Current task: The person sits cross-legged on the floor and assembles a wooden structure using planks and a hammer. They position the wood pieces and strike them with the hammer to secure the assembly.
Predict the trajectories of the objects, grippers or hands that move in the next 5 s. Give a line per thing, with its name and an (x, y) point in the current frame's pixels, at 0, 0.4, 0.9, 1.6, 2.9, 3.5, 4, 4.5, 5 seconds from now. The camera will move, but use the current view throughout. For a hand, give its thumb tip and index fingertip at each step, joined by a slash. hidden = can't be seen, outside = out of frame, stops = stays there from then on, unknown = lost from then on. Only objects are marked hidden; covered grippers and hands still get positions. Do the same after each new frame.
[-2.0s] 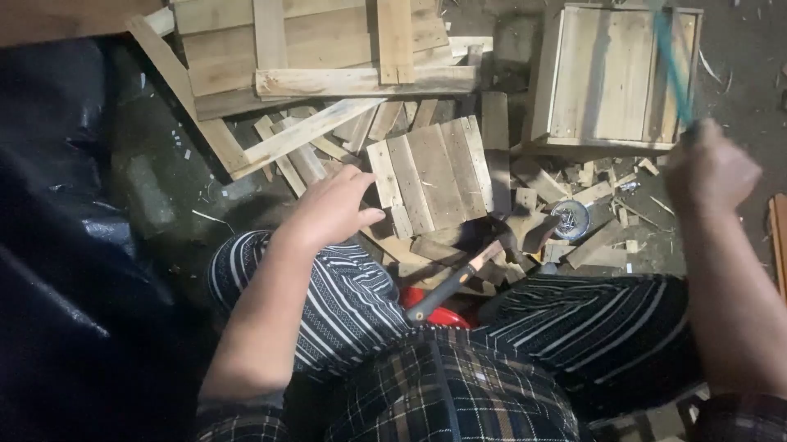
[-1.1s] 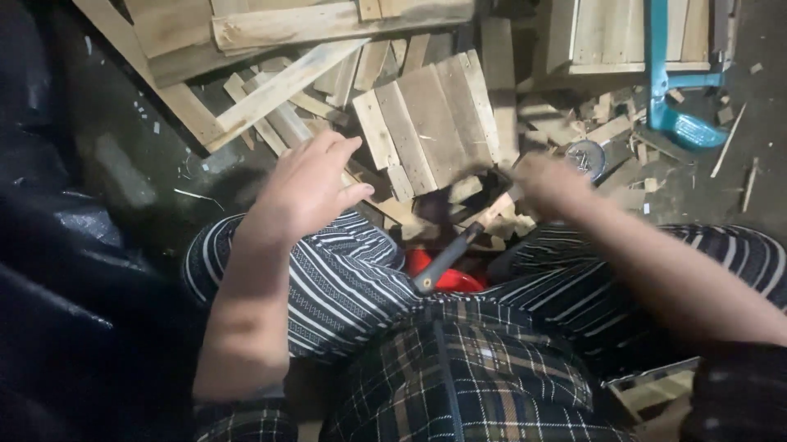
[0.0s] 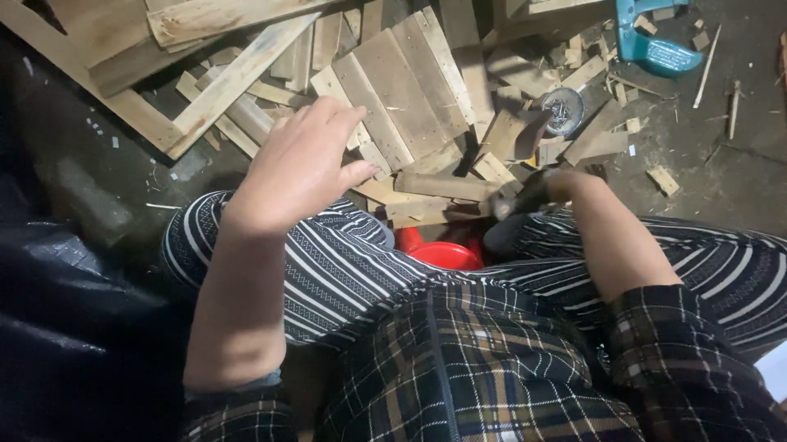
claw hammer with grey grip: (523, 199) (489, 185) stops
piece of sandpaper: (516, 135) (514, 131) (408, 42) (367, 55) (387, 75) (410, 92) (419, 103) (419, 102) (407, 148)
left hand: (370, 166)/(360, 112) (321, 127)/(301, 71) (298, 145)/(274, 91) (298, 130)/(282, 94) (315, 136)/(296, 86) (363, 156)/(378, 146) (377, 134)/(380, 138) (394, 159)/(394, 155) (354, 146)/(348, 132)
right hand: (531, 206)/(536, 198) (532, 138)/(559, 113) (453, 97)/(449, 42) (401, 87)/(377, 66) (419, 116)/(406, 96) (436, 117)/(417, 96) (440, 128)/(426, 99) (440, 129)/(427, 102) (439, 155)/(434, 146)

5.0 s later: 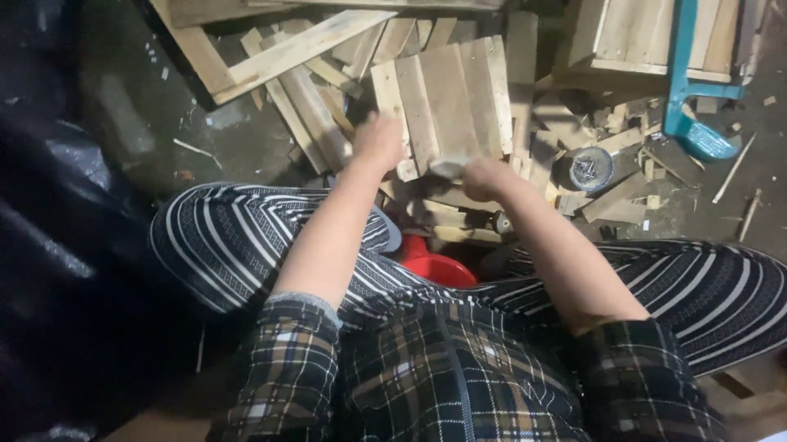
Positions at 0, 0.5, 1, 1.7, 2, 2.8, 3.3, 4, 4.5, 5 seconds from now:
piece of sandpaper: (450, 168) (466, 115) (461, 184) (481, 33) (444, 120) (485, 97) (466, 193) (544, 117) (428, 79) (433, 63)
small slatted wooden box: (443, 106) (439, 112) (443, 106) (444, 112) (442, 108) (444, 128) stops
short wooden plank: (315, 113) (315, 113) (315, 113) (315, 113) (315, 113) (315, 113) (333, 118) (397, 95) (409, 82) (443, 89)
left hand: (394, 154)/(392, 140) (423, 178)/(412, 119) (426, 174)/(415, 116) (425, 167)/(416, 118) (425, 176)/(416, 120) (438, 136)/(431, 106) (357, 152)/(341, 155) (375, 137)/(371, 132) (412, 54)/(400, 65) (399, 21)/(386, 50)
right hand: (470, 185)/(467, 175) (463, 144)/(464, 123) (473, 203)/(455, 195) (498, 73)/(500, 60) (442, 155)/(427, 127) (494, 131)/(495, 119) (498, 217)/(482, 202) (575, 143)/(585, 131) (436, 118)/(441, 100) (419, 114)/(420, 74)

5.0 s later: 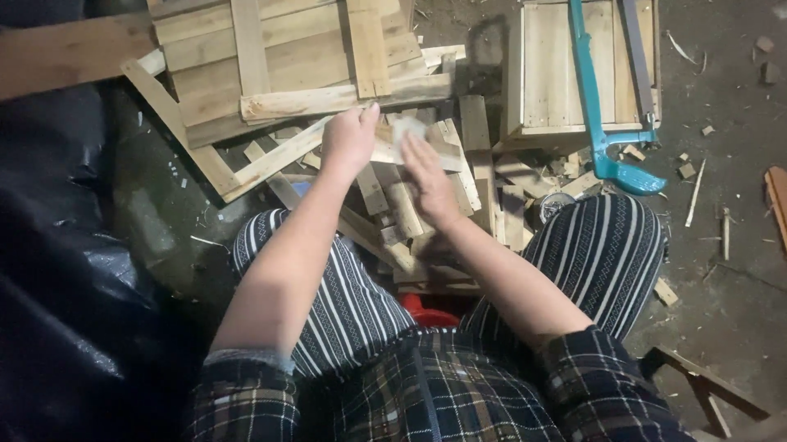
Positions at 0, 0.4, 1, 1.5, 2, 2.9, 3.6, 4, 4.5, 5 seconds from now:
piece of sandpaper: (408, 133) (404, 136) (381, 146) (432, 145) (443, 147) (429, 150) (378, 139) (413, 145) (473, 145) (458, 176)
short wooden plank: (412, 150) (412, 143) (418, 144) (402, 141) (414, 158) (407, 169) (396, 158) (369, 150) (417, 140) (413, 139)
left hand: (375, 108)/(370, 130) (361, 85)/(368, 103) (355, 78)/(387, 103) (370, 85)/(383, 106) (411, 108)/(391, 105) (415, 189)/(422, 180) (358, 107)/(384, 111) (355, 99)/(372, 107) (451, 105)/(457, 77) (425, 92)/(426, 59)
right hand: (405, 173)/(399, 142) (406, 168)/(401, 143) (389, 177)/(379, 156) (443, 179)/(424, 152) (450, 175)/(435, 155) (443, 181)/(426, 161) (383, 181)/(365, 152) (422, 171)/(407, 145) (477, 149)/(466, 129) (470, 182)/(458, 160)

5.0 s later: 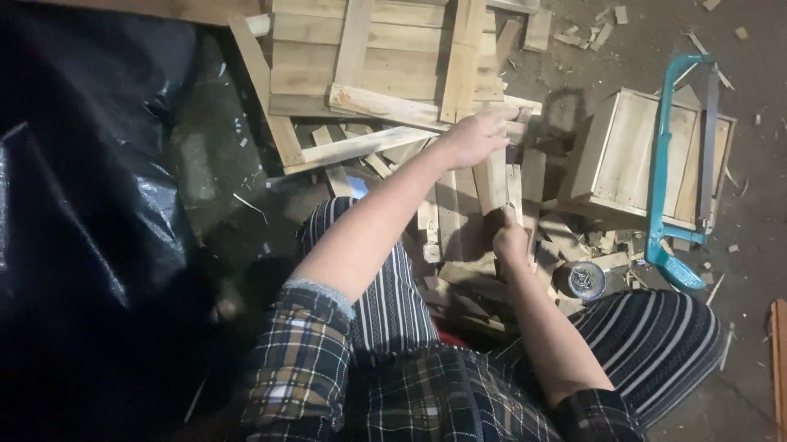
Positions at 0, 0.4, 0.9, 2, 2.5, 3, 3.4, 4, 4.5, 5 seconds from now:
piece of sandpaper: (497, 222) (499, 135) (488, 149) (490, 158) (499, 148) (499, 150) (505, 195) (497, 195) (497, 209) (513, 179)
short wooden plank: (491, 178) (481, 165) (456, 176) (467, 137) (470, 166) (469, 164) (490, 166) (478, 176) (493, 187) (496, 176)
left hand: (507, 140)/(517, 112) (504, 90)/(500, 94) (479, 98)/(492, 100) (494, 118)/(457, 108) (473, 157)/(474, 151) (471, 174)/(469, 158) (473, 165)/(480, 149) (456, 167)/(471, 160) (534, 158)/(516, 96) (529, 152)/(531, 115)
right hand: (507, 231)/(501, 207) (487, 153)/(478, 130) (468, 183)/(473, 153) (486, 185)/(487, 157) (483, 180)/(494, 151) (491, 181)/(492, 157) (503, 220)/(500, 197) (500, 232)/(493, 205) (494, 230)/(483, 210) (508, 219)/(511, 180)

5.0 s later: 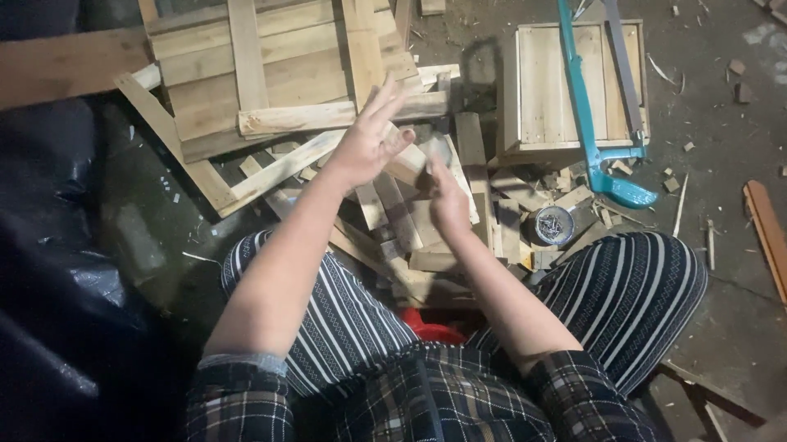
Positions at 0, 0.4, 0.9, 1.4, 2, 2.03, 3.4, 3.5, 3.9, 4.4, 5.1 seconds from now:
piece of sandpaper: (434, 153) (428, 137) (405, 144) (433, 186) (428, 189) (427, 190) (431, 188) (431, 188) (423, 194) (418, 155) (407, 138)
short wooden plank: (407, 160) (414, 153) (418, 164) (386, 164) (290, 93) (285, 97) (301, 112) stops
short wooden plank: (273, 199) (273, 199) (273, 199) (273, 199) (273, 199) (273, 199) (297, 203) (297, 201) (328, 206) (336, 189) (381, 161)
left hand: (411, 132)/(410, 91) (443, 178)/(445, 110) (406, 119)/(394, 116) (361, 134)/(364, 128) (258, 100)/(251, 92) (257, 102)/(250, 94) (315, 245)/(314, 254) (333, 235)/(321, 242) (370, 224)/(351, 221) (344, 241)/(327, 234) (362, 165)/(363, 144)
right hand: (444, 194)/(432, 154) (421, 172)/(424, 142) (405, 178)/(384, 157) (441, 211)/(426, 192) (442, 212)/(427, 198) (442, 211)/(426, 198) (444, 216)/(431, 200) (445, 216)/(431, 201) (435, 218)/(420, 209) (415, 176)/(417, 167) (410, 170)/(405, 151)

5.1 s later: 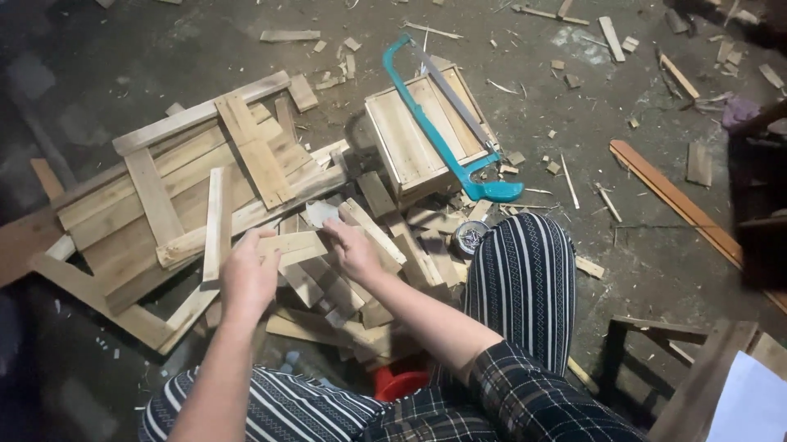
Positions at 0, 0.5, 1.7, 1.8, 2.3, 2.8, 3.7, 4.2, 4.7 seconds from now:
piece of sandpaper: (322, 215) (302, 215) (291, 237) (307, 241) (299, 224) (300, 220) (315, 232) (324, 237) (340, 240)
short wooden plank: (290, 248) (315, 239) (318, 238) (314, 239) (316, 236) (314, 233) (327, 242) (301, 250) (296, 250)
left hand: (278, 256)/(274, 237) (279, 217)/(274, 211) (247, 210)/(256, 207) (246, 210)/(257, 207) (260, 209)/(277, 201) (262, 205)/(282, 190) (279, 205)/(283, 203) (236, 211)/(259, 204) (226, 217)/(263, 206)
right hand: (334, 241)/(325, 226) (315, 250)/(302, 225) (310, 267)/(275, 248) (306, 268)/(297, 256) (294, 255)/(277, 239) (301, 255)/(278, 232) (320, 262)/(288, 239) (318, 252)/(304, 238) (330, 258)/(318, 245)

